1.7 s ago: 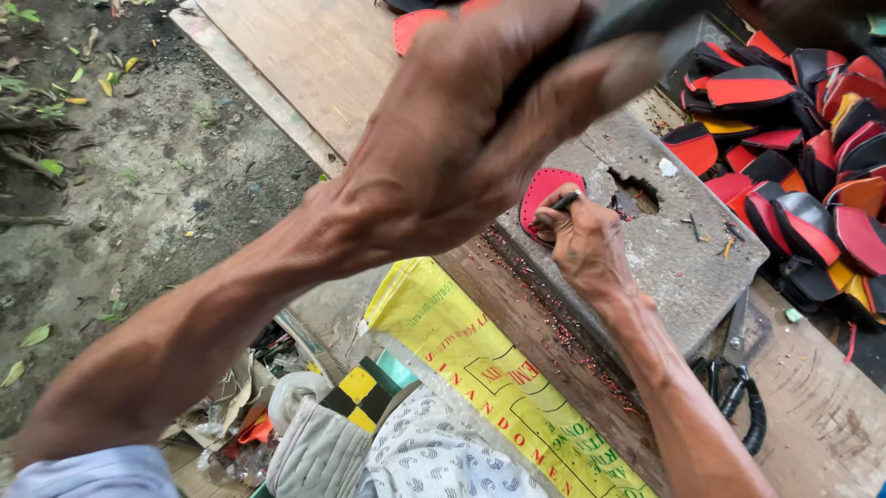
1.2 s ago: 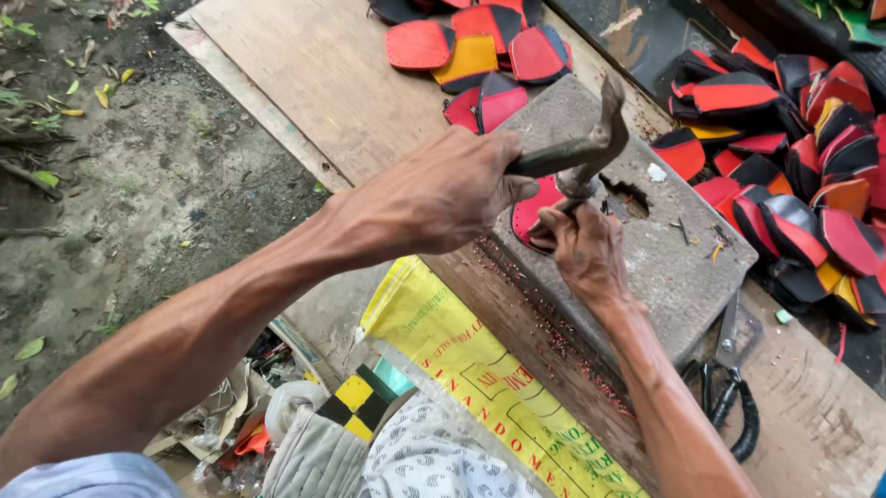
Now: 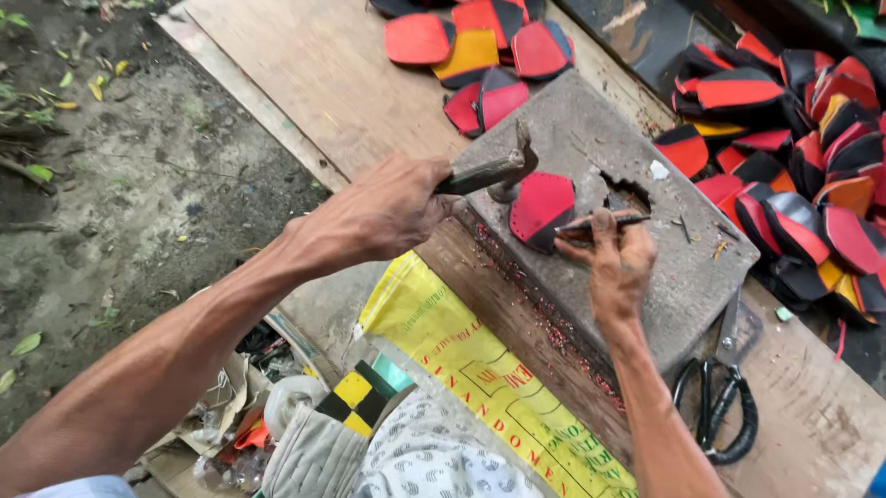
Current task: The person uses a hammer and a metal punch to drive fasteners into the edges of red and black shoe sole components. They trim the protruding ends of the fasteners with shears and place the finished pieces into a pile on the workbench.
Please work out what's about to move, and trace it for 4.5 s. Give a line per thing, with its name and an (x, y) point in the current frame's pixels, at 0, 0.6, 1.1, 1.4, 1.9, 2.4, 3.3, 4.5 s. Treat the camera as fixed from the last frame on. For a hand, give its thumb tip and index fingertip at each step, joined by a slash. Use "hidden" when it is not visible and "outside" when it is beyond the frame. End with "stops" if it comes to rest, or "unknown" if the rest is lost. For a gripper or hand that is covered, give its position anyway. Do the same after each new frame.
metal hammer with black handle: (468, 178) (469, 178) (498, 95) (524, 123) (530, 20) (519, 157) (497, 160) (468, 195)
thin metal punch: (604, 224) (549, 207) (543, 206) (540, 207) (532, 206) (540, 212) (542, 209) (549, 213)
crimson and black perforated leather piece: (543, 210) (525, 204) (526, 201) (526, 200) (538, 191) (518, 206) (517, 205) (531, 201)
left hand: (440, 207)/(440, 200) (440, 193)/(434, 189) (475, 127)/(445, 129) (499, 157)/(457, 151) (539, 138)/(532, 129) (496, 188)/(460, 179) (482, 189)/(457, 184) (457, 215)/(442, 208)
right hand: (604, 209)/(593, 220) (539, 207)/(533, 215) (534, 208)/(524, 214) (527, 208)/(526, 215) (523, 209)/(526, 211) (537, 208)/(536, 208) (526, 218)/(533, 216) (545, 214)/(538, 221)

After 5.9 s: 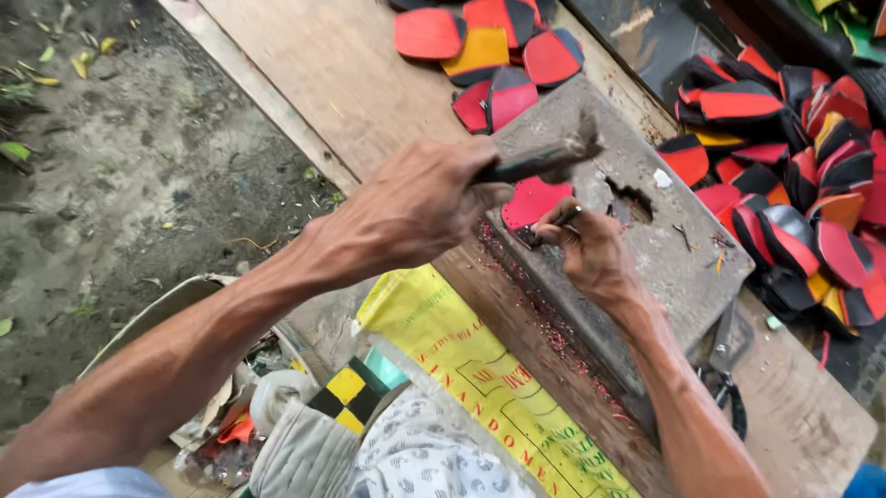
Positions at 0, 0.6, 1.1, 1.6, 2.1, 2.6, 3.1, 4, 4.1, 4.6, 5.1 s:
metal hammer with black handle: (519, 166) (483, 255) (483, 255) (483, 255) (470, 242) (483, 174) (491, 172) stops
thin metal punch: (562, 220) hidden hidden (773, 248) (836, 248) (858, 233) (760, 253) (714, 284) (705, 282) (687, 306) (703, 291)
crimson and black perforated leather piece: (534, 206) (645, 233) (644, 238) (535, 36) outside stops
black and red leather piece: (789, 239) (789, 239) (789, 239) (789, 239) (789, 239) (795, 215) (701, 232) (651, 239) (645, 244) (649, 274) (669, 256)
left hand: (497, 198)/(474, 194) (616, 262)/(600, 214) (676, 224)/(668, 219) (622, 84)/(607, 73) (549, 220)/(572, 190) (615, 191)/(626, 139) (674, 215)/(669, 213) (674, 245)/(661, 215) (675, 252)/(667, 217) (659, 257)/(658, 226) (633, 293)/(637, 286)
right hand: (551, 226)/(548, 230) (692, 258)/(700, 245) (718, 257)/(713, 243) (779, 235)/(758, 239) (796, 235)/(837, 239) (832, 235)/(825, 237) (725, 260)/(722, 250) (672, 276)/(690, 284) (657, 284)/(677, 283) (649, 302)/(650, 282) (684, 283)/(674, 287)

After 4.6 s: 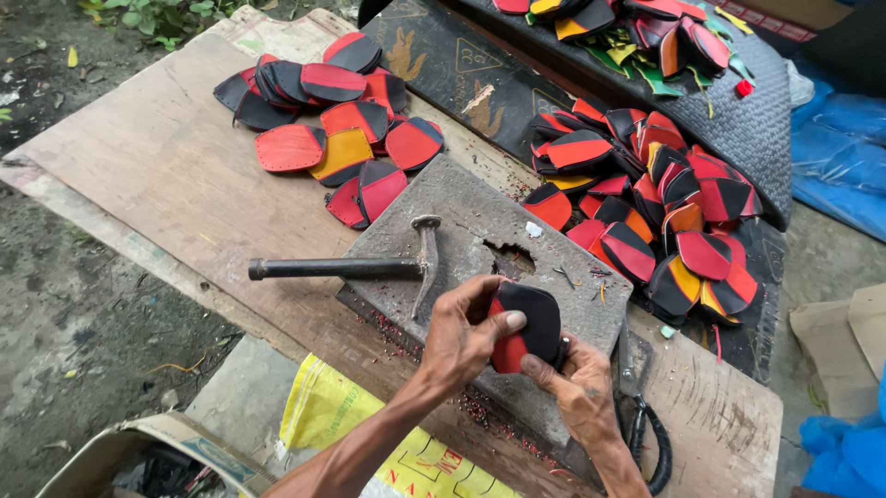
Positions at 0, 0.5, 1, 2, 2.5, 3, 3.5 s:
thin metal punch: (562, 351) (572, 334) (564, 357) (564, 341) (598, 326) (563, 350) (562, 368)
black and red leather piece: (525, 328) (538, 307) (528, 326) (521, 348) (509, 355) (514, 359) (510, 364)
left hand: (520, 318)/(515, 287) (506, 357)/(508, 349) (498, 328)/(499, 293) (507, 340)/(515, 315) (506, 324)/(511, 322) (515, 330)/(513, 322) (514, 339)/(517, 326)
right hand: (529, 357)/(529, 334) (554, 331)/(549, 335) (531, 357)/(527, 348) (527, 338)/(544, 327) (579, 338)/(566, 308) (530, 348)/(536, 345) (528, 356)/(538, 348)

